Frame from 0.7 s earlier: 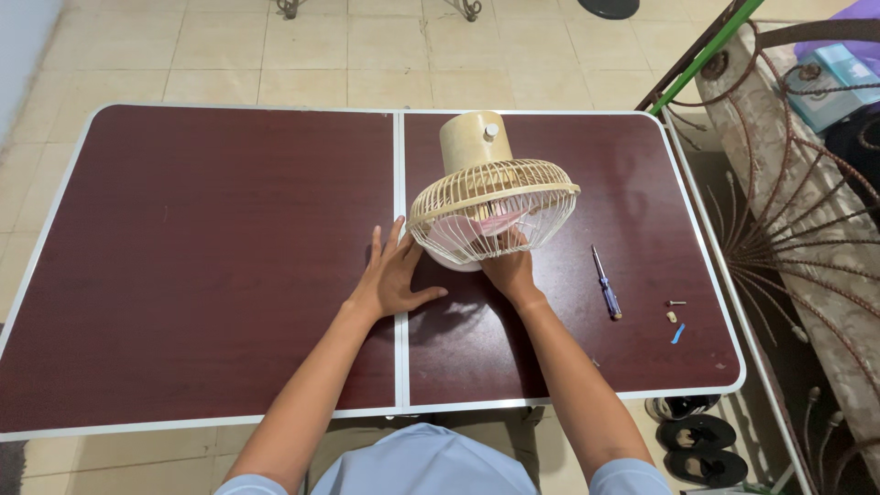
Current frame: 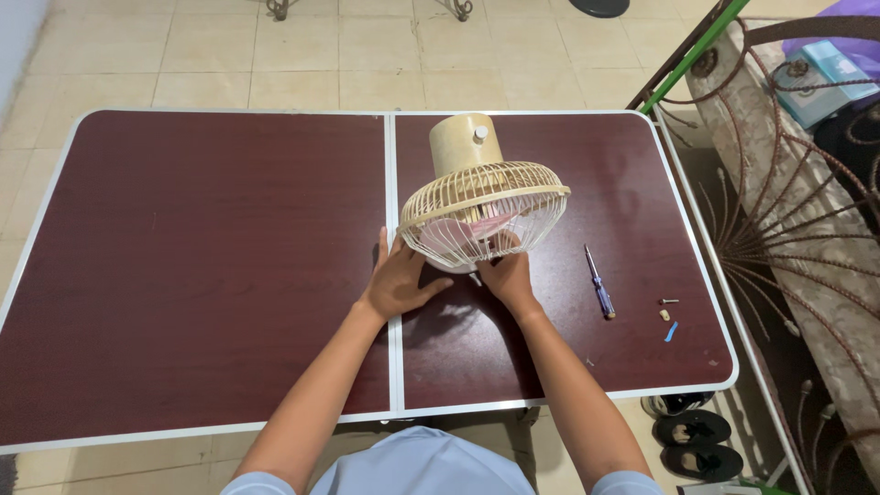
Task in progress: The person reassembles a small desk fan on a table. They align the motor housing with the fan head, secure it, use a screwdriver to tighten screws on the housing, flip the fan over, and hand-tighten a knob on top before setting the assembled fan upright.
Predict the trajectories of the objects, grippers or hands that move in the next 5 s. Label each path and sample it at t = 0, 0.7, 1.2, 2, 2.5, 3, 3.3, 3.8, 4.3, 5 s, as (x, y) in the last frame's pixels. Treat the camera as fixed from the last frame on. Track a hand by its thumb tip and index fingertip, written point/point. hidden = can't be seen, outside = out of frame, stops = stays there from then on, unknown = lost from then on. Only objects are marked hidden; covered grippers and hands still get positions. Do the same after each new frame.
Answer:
small cream desk fan with pink blades: (477, 201) (473, 202) (475, 201) (478, 188) (480, 178) (483, 169) stops
left hand: (453, 284)/(438, 228) (445, 252)/(448, 231) (447, 242)/(448, 225) (455, 246)/(453, 225) (455, 251)/(456, 235) (455, 250)/(458, 231) (458, 247)/(459, 230) (458, 245)/(461, 228) (457, 247)/(458, 226) (458, 281)/(448, 226)
right hand: (471, 252)/(477, 236) (477, 266)/(508, 213) (478, 261)/(503, 213) (481, 248)/(502, 214) (486, 238)/(507, 205) (488, 228)/(508, 195) (489, 226)/(505, 198) (491, 223)/(505, 196) (493, 228)/(511, 196) (489, 259)/(532, 212)

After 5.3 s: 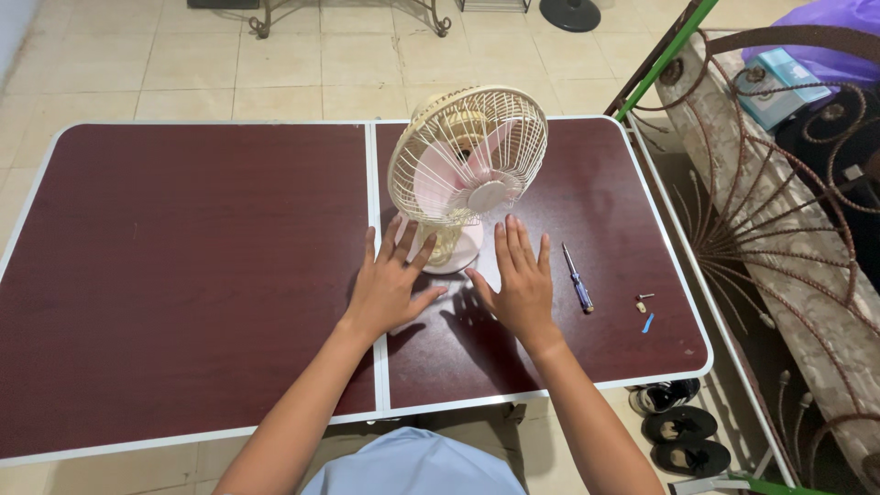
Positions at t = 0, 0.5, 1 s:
left hand: (445, 293)/(434, 234) (444, 307)/(431, 246) (448, 315)/(432, 253)
right hand: (470, 271)/(502, 226) (474, 283)/(500, 240) (478, 289)/(500, 249)

